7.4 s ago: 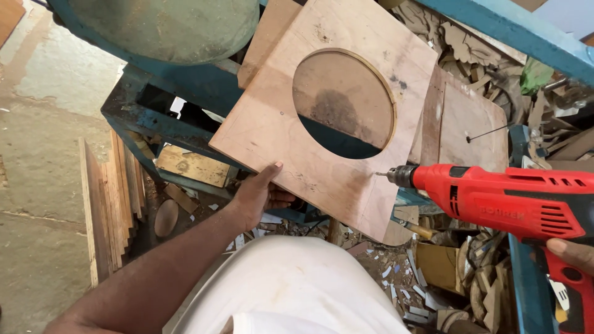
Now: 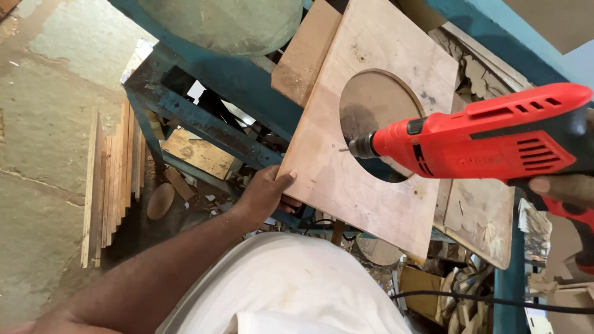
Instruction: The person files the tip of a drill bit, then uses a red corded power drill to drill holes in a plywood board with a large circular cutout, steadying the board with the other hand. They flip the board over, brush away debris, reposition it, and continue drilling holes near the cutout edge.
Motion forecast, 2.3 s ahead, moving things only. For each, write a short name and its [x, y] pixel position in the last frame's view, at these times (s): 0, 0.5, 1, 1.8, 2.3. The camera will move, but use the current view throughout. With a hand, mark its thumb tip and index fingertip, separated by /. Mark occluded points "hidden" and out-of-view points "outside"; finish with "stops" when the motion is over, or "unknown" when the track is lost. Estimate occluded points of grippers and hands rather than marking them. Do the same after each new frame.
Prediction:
red corded power drill: [487, 141] [469, 130] [466, 129] [470, 130] [471, 131]
right hand: [556, 186]/[550, 147] [506, 170]/[503, 122] [506, 170]/[502, 120] [509, 170]/[507, 121] [511, 171]/[504, 124]

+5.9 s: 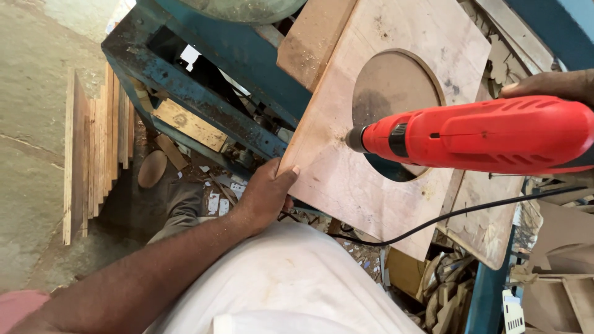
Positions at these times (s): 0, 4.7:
red corded power drill: [483, 135] [501, 323]
left hand: [296, 169]/[298, 176] [323, 186]/[361, 177]
right hand: [519, 94]/[503, 103] outside

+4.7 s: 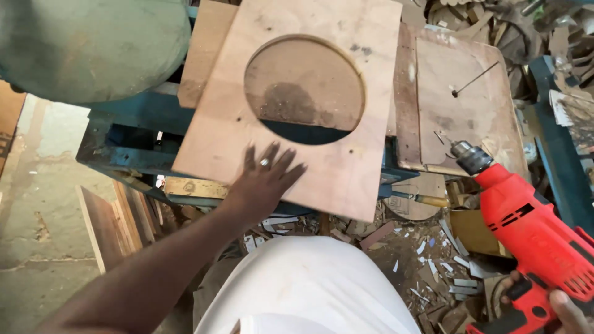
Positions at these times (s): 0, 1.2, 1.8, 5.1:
red corded power drill: [538, 243] [512, 158] [537, 160] [537, 160]
left hand: [273, 186]/[303, 164] [260, 207]/[295, 177] [249, 218]/[278, 174] [332, 146]/[340, 126]
right hand: [585, 286]/[565, 260] [502, 175]/[473, 177] [487, 207]/[449, 209] outside

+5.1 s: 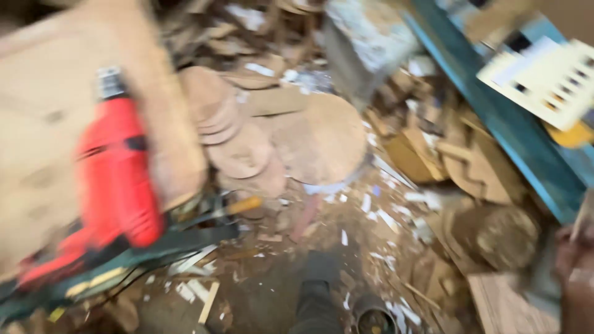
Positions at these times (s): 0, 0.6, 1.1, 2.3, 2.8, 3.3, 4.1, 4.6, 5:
small piece of sandpaper: [585, 215] [327, 299] [148, 295] [20, 277] outside outside outside [8, 122] outside
left hand: [27, 242]/[14, 214] [68, 286]/[27, 261] outside outside outside outside outside outside outside
right hand: [578, 233]/[568, 232] [345, 310]/[331, 288] [159, 311]/[157, 277] [25, 286]/[31, 272] outside outside outside [23, 142]/[42, 130] outside

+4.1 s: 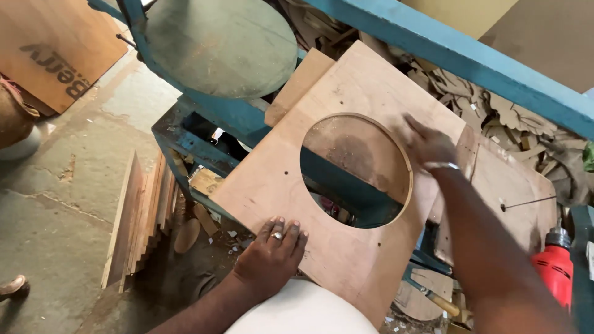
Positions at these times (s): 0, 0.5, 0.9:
small piece of sandpaper: [401, 128] [435, 161] [482, 175]
left hand: [294, 255]/[300, 232] [296, 254]/[305, 230] [301, 237]/[305, 221]
right hand: [407, 130]/[404, 117] [435, 176]/[433, 174] [479, 186]/[481, 167]

